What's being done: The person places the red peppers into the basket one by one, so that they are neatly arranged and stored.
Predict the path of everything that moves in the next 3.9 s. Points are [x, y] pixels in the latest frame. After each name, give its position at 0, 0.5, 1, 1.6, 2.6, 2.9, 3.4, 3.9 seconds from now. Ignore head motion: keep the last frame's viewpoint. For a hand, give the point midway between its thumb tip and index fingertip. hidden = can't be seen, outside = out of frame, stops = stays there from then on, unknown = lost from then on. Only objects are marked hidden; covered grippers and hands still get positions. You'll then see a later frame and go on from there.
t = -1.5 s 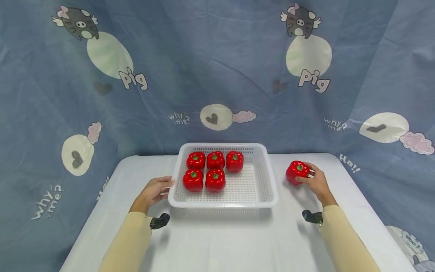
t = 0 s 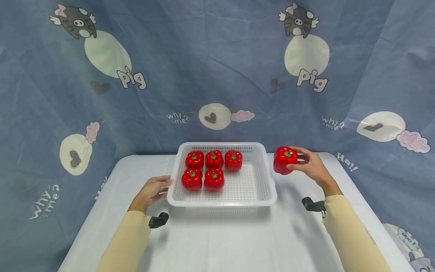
red bell pepper: [285, 160] [270, 160] [259, 162] [247, 165] [238, 172] [237, 175] stops
right hand: [281, 157] [267, 156] [255, 159] [243, 161] [234, 168] [233, 171] stops

